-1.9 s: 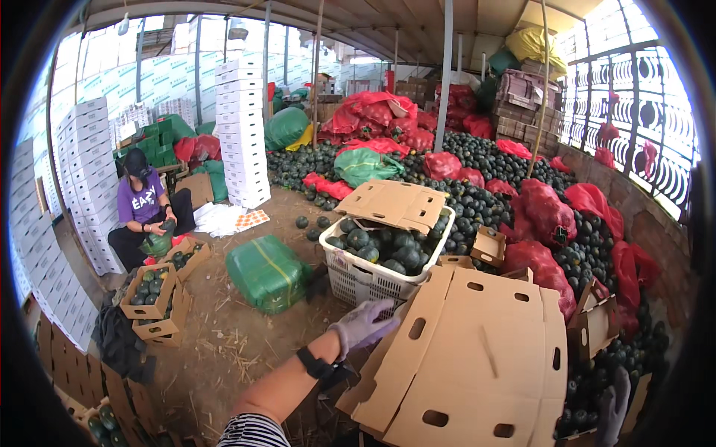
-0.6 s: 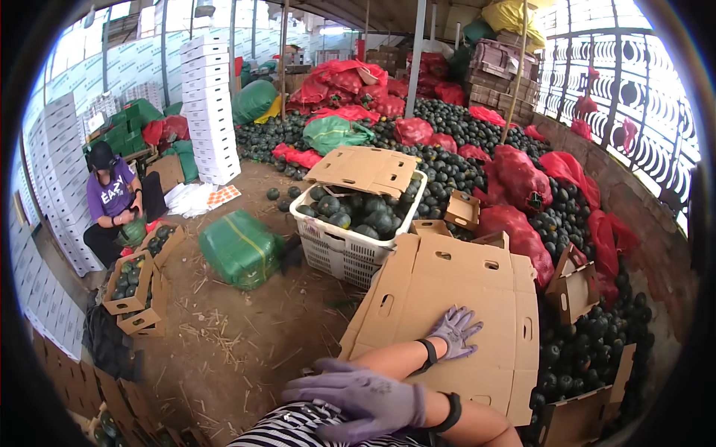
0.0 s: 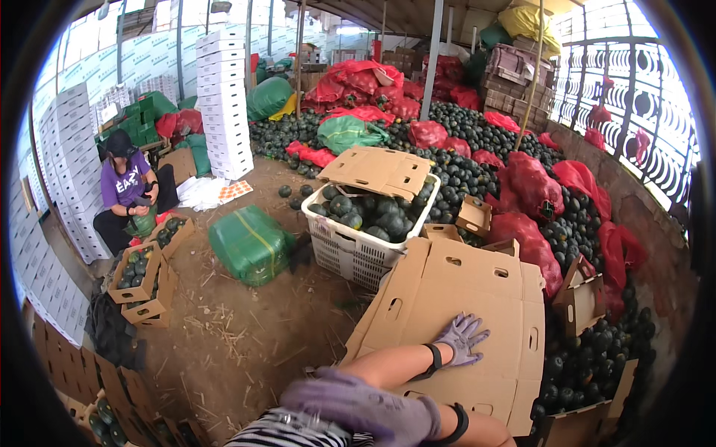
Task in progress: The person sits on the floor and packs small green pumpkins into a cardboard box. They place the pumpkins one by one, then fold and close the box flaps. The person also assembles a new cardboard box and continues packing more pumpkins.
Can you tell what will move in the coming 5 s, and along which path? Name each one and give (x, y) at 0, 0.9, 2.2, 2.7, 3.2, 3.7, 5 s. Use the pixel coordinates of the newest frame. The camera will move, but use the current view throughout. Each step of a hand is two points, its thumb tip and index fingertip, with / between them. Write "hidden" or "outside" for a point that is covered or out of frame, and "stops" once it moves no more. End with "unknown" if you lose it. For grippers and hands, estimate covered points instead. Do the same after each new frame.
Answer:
brown cardboard tray box: (461, 330) (461, 330) (468, 262) (438, 345) (444, 338) (460, 325) (422, 403)
right hand: (337, 446)/(295, 390) (332, 396)/(313, 379) (551, 356)/(554, 337) (505, 431)/(505, 410) (490, 418)/(493, 396) (466, 423)/(468, 410) (472, 372)/(475, 339)

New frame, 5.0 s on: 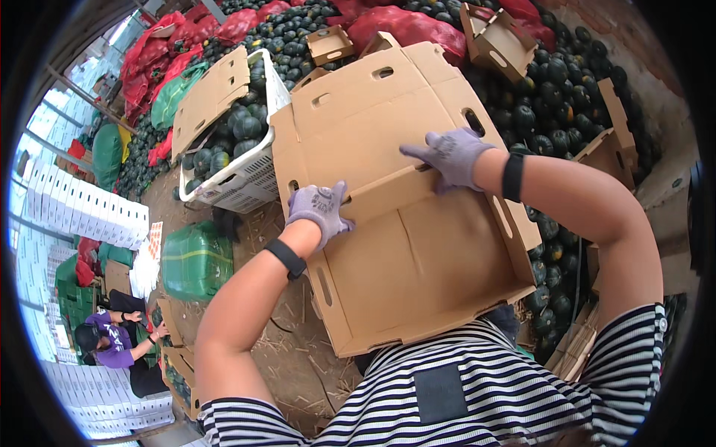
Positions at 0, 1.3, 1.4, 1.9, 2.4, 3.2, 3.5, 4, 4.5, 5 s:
brown cardboard tray box: (420, 263) (387, 246) (379, 246) (453, 185) (542, 42) stops
brown cardboard tray box: (369, 117) (369, 117) (369, 117) (369, 117) (388, 175) (405, 217) (398, 207) (388, 197) (398, 182) (420, 223)
left hand: (349, 227)/(335, 194) (292, 298)/(269, 244) (288, 286)/(269, 243) (239, 242)/(234, 207) (276, 227)/(285, 220) (215, 265)/(220, 245) (349, 347)/(349, 311) (388, 303)/(386, 276) (314, 224)/(267, 178) (326, 191)/(333, 172)
right hand: (443, 189)/(414, 152) (364, 302)/(375, 300) (409, 304)/(405, 296) (576, 191)/(567, 175) (483, 159)/(496, 132) (581, 170)/(567, 158) (530, 283)/(512, 259) (482, 265)/(463, 240) (490, 251)/(473, 235) (518, 128)/(499, 121)

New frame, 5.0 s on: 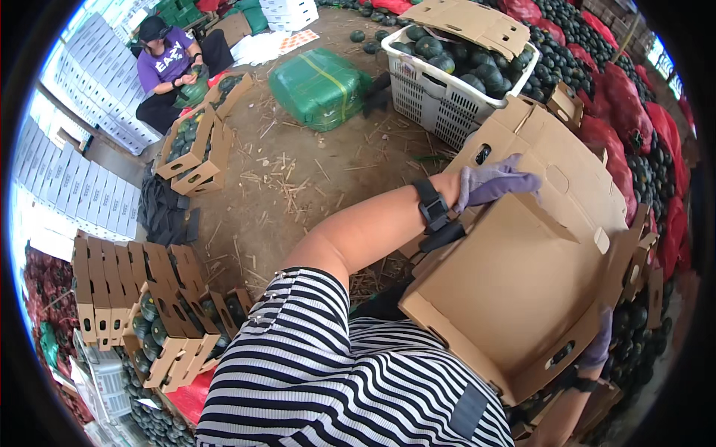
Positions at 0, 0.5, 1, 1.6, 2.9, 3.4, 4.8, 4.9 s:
brown cardboard tray box: (515, 279) (501, 297) (493, 303) (496, 300) (523, 275) (495, 289) (640, 354) (640, 354)
brown cardboard tray box: (554, 156) (554, 156) (554, 156) (554, 156) (554, 156) (554, 156) (570, 200) (589, 197)
left hand: (529, 194)/(539, 190) (513, 231)/(520, 210) (506, 215)/(511, 209) (489, 222)/(495, 213) (489, 223)/(495, 210) (494, 229)/(493, 213) (473, 194)/(462, 123) (462, 201)/(458, 122)
right hand: (612, 312)/(608, 294) (595, 310)/(599, 286) (574, 287)/(584, 266) (605, 322)/(618, 274) (355, 418)/(314, 312) (492, 388)/(504, 328) (631, 333)/(643, 323) (624, 323)/(633, 313)

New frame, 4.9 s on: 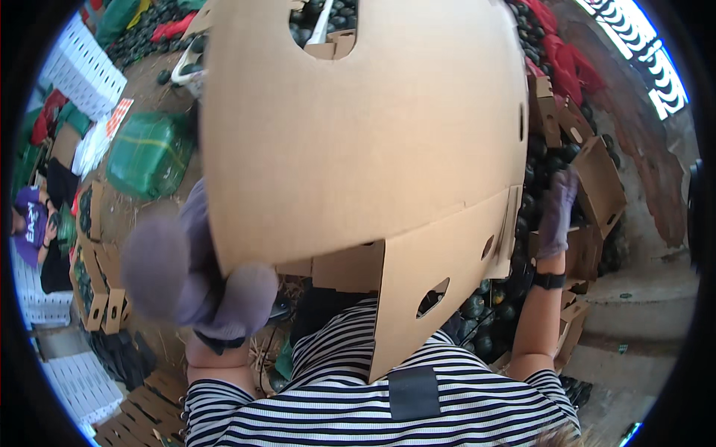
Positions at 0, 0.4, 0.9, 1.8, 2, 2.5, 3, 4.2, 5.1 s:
brown cardboard tray box: (364, 145) (411, 122) (404, 194) (422, 170) (428, 168) (406, 220) (425, 227) (596, 209) (596, 217)
brown cardboard tray box: (341, 268) (341, 268) (341, 268) (341, 268) (341, 268) (341, 268) (341, 268) (341, 268) (514, 54)
left hand: (227, 254)/(167, 180) (241, 109)/(258, 85) (304, 257)/(295, 240) (364, 268)/(367, 256) (398, 271)/(403, 238) (323, 138)/(345, 125) (370, 160)/(371, 133) (226, 166)/(212, 150) (275, 120)/(251, 62)
right hand: (561, 182)/(565, 167) (559, 179)/(566, 157) (522, 263)/(521, 262) (464, 275)/(455, 256) (467, 277)/(461, 259) (541, 226)/(534, 198) (562, 193)/(554, 160) (573, 246)/(559, 240) (527, 198)/(527, 180)

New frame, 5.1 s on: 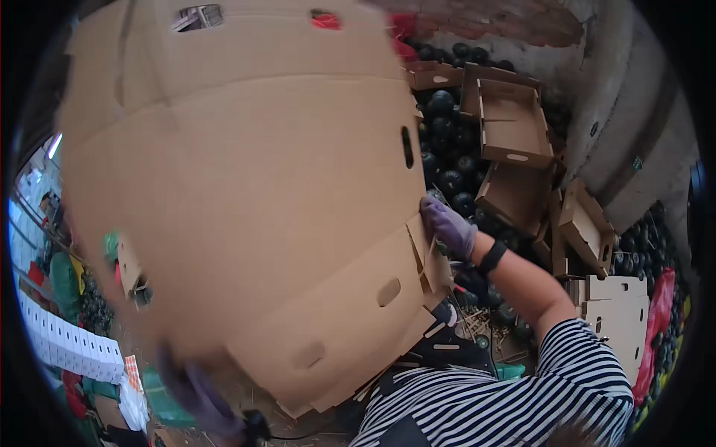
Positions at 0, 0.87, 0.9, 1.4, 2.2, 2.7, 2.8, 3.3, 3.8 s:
brown cardboard tray box: (246, 190) (319, 310) (310, 309) (298, 291) (318, 322) (341, 340) (334, 355) (360, 340) (453, 130)
left hand: (194, 362)/(162, 339) (343, 418)/(329, 390) (346, 416)/(327, 384) (359, 375)/(350, 359) (245, 315)/(231, 299) (263, 327)/(228, 307) (264, 356)/(240, 337) (292, 332)/(274, 310) (218, 366)/(215, 357)
right hand: (421, 207)/(410, 192) (475, 308)/(452, 289) (473, 314)/(446, 289) (426, 320)/(400, 304) (388, 193)/(377, 179) (394, 218)/(387, 188) (390, 233)/(373, 215) (363, 269)/(341, 251) (517, 152)/(511, 147)

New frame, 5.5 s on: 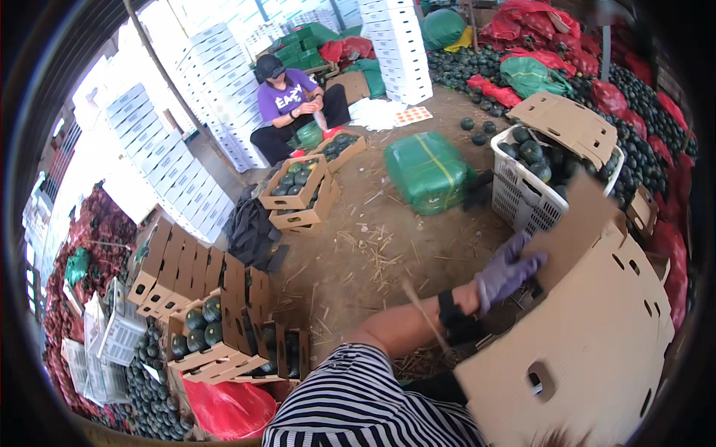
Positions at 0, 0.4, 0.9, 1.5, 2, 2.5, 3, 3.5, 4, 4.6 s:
brown cardboard tray box: (571, 352) (580, 357) (588, 350) (573, 376) (556, 392) (564, 405) (559, 406) hidden hidden hidden
brown cardboard tray box: hidden hidden hidden hidden (633, 325) (633, 325) (633, 325) (596, 357) (612, 384) (582, 382)
left hand: (539, 258)/(540, 249) (489, 390)/(533, 354) (492, 390)/(498, 378) (568, 310)/(589, 268) (575, 304)/(589, 273) (540, 350)/(588, 326) (590, 353)/(617, 328) (551, 293)/(557, 258) (576, 245)/(580, 237) (499, 357)/(521, 319)
right hand: (625, 411)/(636, 397) (590, 428)/(612, 415) outside/(542, 437) unknown

